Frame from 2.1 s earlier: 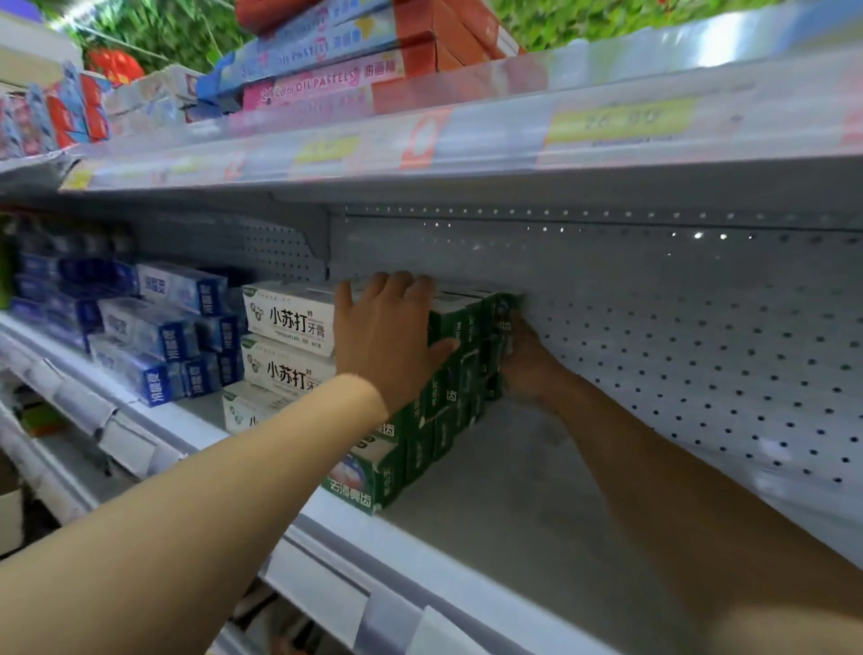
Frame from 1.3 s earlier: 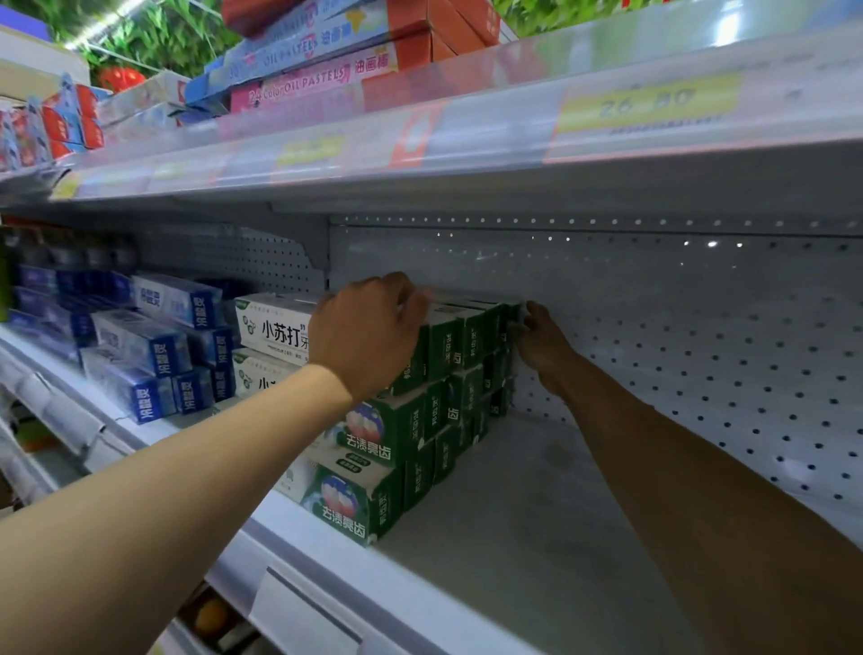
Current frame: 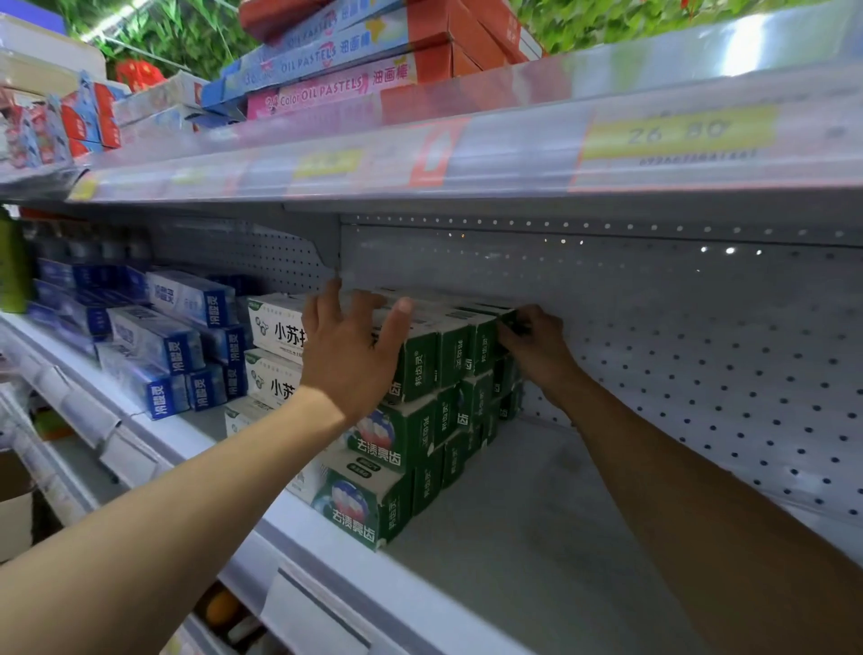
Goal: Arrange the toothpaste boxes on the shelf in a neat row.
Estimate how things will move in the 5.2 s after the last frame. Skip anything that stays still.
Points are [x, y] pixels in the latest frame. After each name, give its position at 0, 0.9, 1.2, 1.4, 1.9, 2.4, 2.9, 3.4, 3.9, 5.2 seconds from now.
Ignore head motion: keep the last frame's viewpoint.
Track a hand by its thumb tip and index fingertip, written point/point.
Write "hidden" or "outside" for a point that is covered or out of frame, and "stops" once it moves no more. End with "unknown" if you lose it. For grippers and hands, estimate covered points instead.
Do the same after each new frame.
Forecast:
left hand: [412, 303]/[391, 290] [385, 301]/[333, 302] [354, 303]/[305, 287] [358, 310]/[315, 295] [331, 324]/[271, 287] [301, 356]/[268, 334] [298, 350]/[283, 346] [292, 344]/[288, 355] [274, 339]/[280, 353] [332, 474]/[304, 374]
right hand: [491, 322]/[501, 320] [480, 315]/[497, 314] [469, 313]/[495, 306] [452, 323]/[481, 312] [419, 350]/[454, 335] [478, 401]/[491, 384] [475, 411]/[479, 395] [477, 427]/[468, 397] [390, 407]/[424, 374] [457, 429]/[503, 410]

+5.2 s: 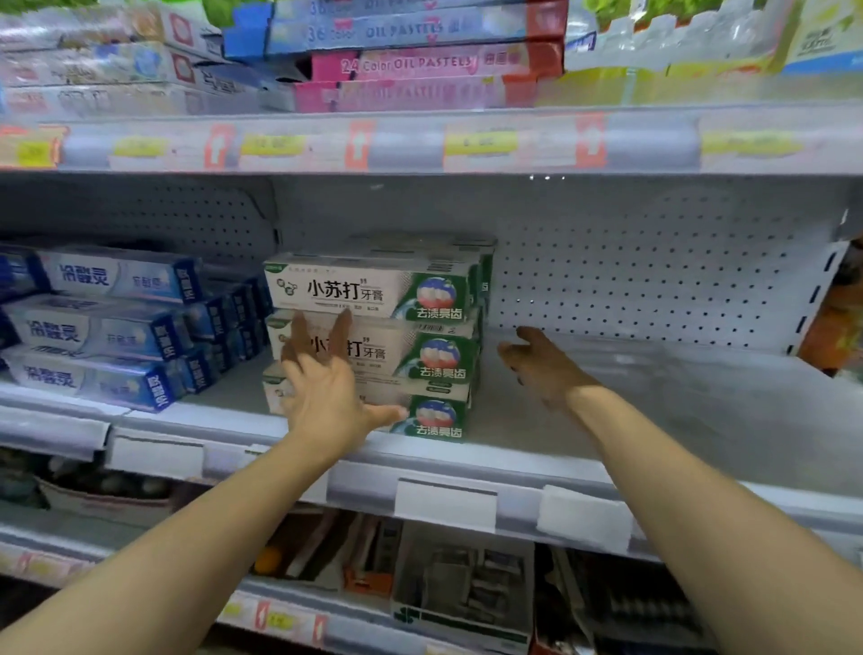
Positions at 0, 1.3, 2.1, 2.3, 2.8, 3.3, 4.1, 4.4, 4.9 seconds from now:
white and green toothpaste box: [368, 289] [368, 289] [368, 289] [368, 289] [368, 289] [376, 295] [388, 294] stops
left hand: [407, 401]/[343, 328] [410, 338]/[333, 300] [381, 321]/[325, 297] [385, 323]/[327, 300] [363, 315]/[313, 291] [324, 272]/[274, 255] [317, 303]/[294, 274] [308, 295]/[302, 286] [290, 251]/[294, 277]
right hand: [496, 342]/[514, 323] [471, 331]/[474, 297] [494, 324]/[493, 303] [492, 345]/[477, 314] [487, 308]/[495, 272] [482, 247]/[483, 257] [445, 266]/[469, 258] [447, 264]/[480, 260] [450, 265]/[474, 281]

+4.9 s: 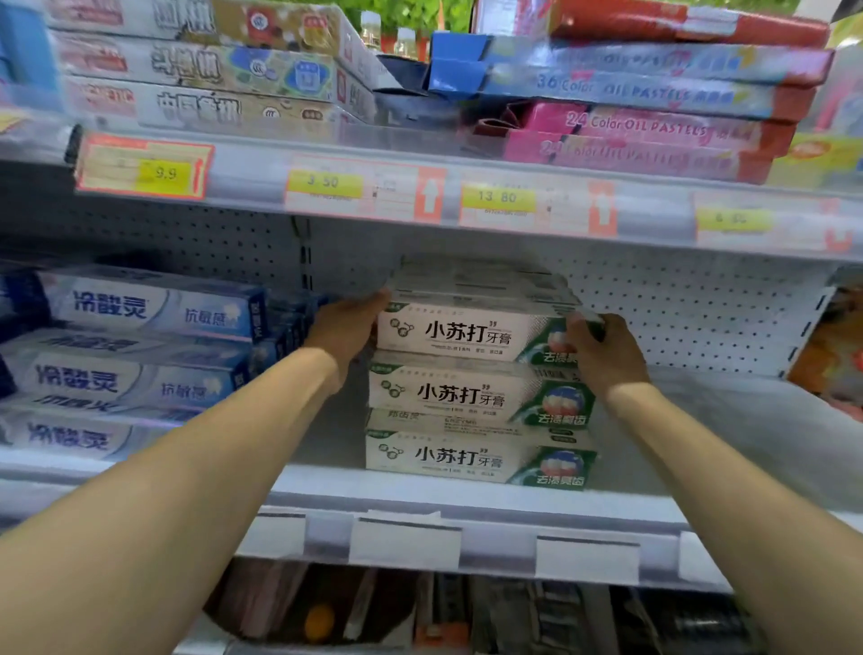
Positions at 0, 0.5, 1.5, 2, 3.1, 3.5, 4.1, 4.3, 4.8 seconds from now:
left hand: [390, 287]/[393, 316] [387, 284]/[380, 311] [350, 317]/[367, 339] [345, 334]/[358, 357] [377, 322]/[398, 331] [373, 315]/[388, 324] [370, 315]/[391, 327] [368, 312]/[392, 328] [376, 314]/[403, 328]
right hand: [566, 309]/[573, 322] [571, 309]/[583, 319] [472, 356]/[505, 289] [388, 371]/[404, 291] [355, 401]/[393, 298] [357, 401]/[397, 298] [359, 398]/[398, 300] [362, 398]/[397, 300] [370, 396]/[408, 303]

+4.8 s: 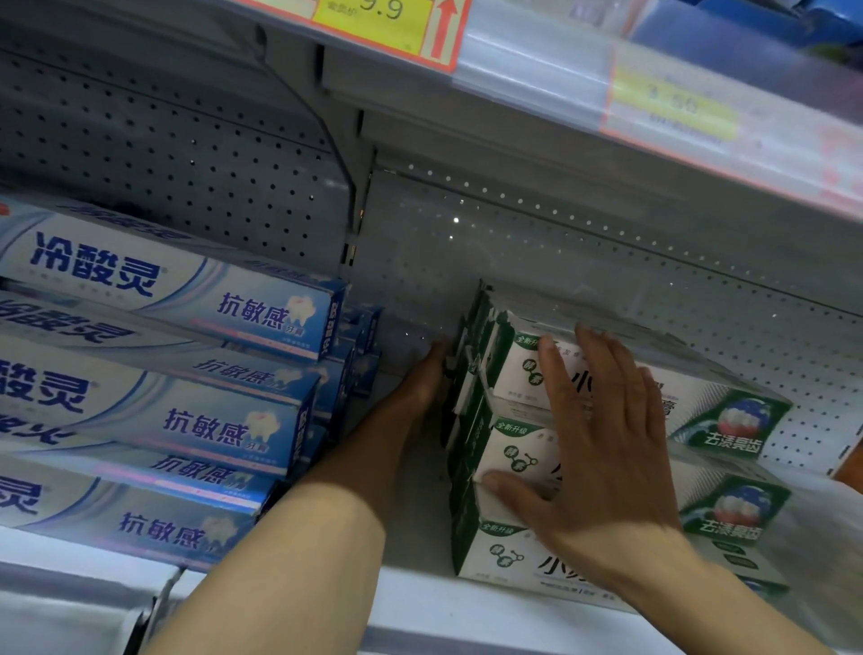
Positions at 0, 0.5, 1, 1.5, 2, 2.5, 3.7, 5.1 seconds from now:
left hand: [440, 341]/[462, 364] [436, 332]/[470, 363] [472, 336]/[488, 370] [473, 337]/[508, 376] [518, 395]/[486, 373] [547, 521]/[526, 466] [569, 352]/[503, 312] [531, 315]/[529, 321]
right hand: [483, 465]/[546, 338] [484, 465]/[545, 336] [485, 544]/[533, 390] [489, 541]/[539, 390] [514, 522]/[579, 393] [588, 567]/[687, 461] [664, 457]/[783, 392] [694, 418]/[764, 370]

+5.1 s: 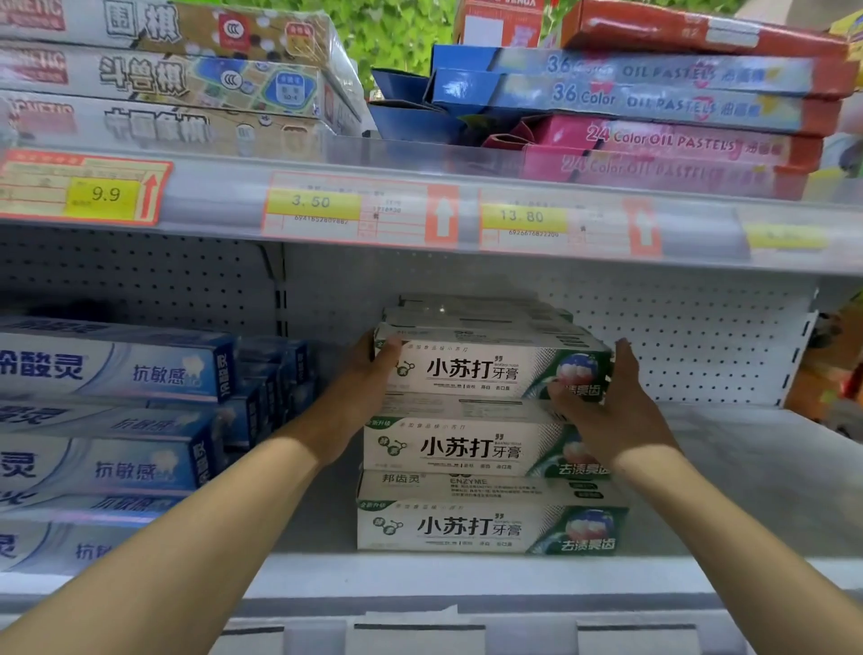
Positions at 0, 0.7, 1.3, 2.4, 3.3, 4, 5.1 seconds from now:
white and green toothpaste box: [492, 367] [498, 368] [500, 366] [492, 362] [482, 364] [480, 363] [472, 364]
left hand: [392, 329]/[403, 332] [449, 383]/[387, 307] [567, 368]/[514, 304] [571, 352]/[494, 317] [559, 363]/[501, 324] [560, 366]/[505, 331] [556, 371]/[498, 329]
right hand: [551, 385]/[613, 331] [604, 402]/[647, 357] [599, 353]/[601, 321] [551, 326]/[541, 307] [565, 384]/[544, 357] [571, 414]/[545, 401] [570, 370]/[552, 361]

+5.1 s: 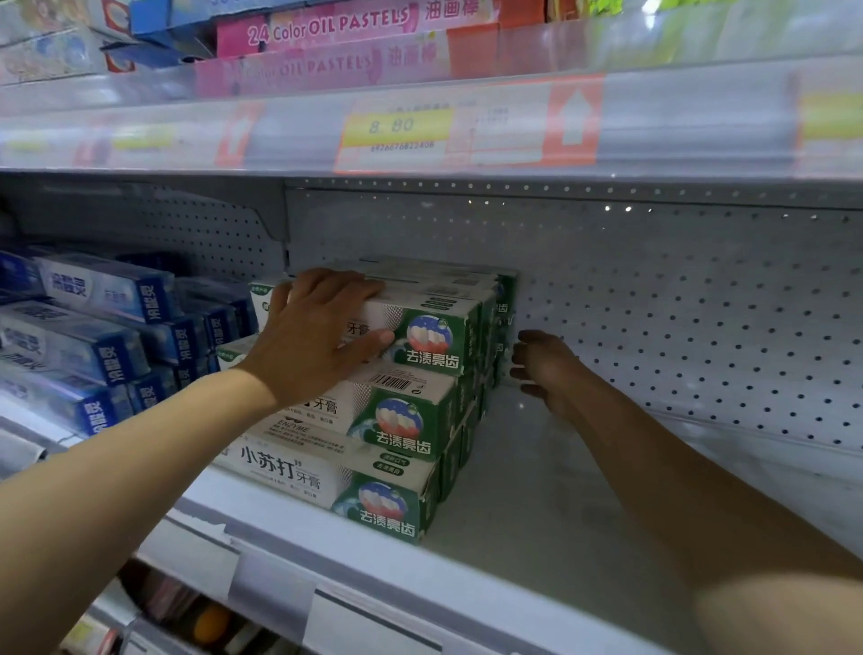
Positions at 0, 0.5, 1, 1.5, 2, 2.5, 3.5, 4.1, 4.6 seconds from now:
white and green toothpaste box: [360, 321] [363, 324] [379, 329] [379, 329] [379, 329] [379, 329] [379, 329] [374, 325] [327, 318]
left hand: [391, 330]/[378, 286] [350, 319]/[348, 263] [291, 279]/[309, 240] [303, 256]/[323, 238] [325, 265]/[342, 255] [327, 244]/[347, 262] [343, 250]/[344, 258] [320, 278]/[338, 258] [243, 321]/[291, 280]
right hand: [514, 349]/[510, 339] [510, 350]/[509, 330] [493, 278]/[501, 286] [468, 288]/[458, 280] [374, 318]/[433, 271] [453, 260]/[465, 289] [360, 301]/[432, 265] [348, 291]/[421, 279] [296, 364]/[394, 278]

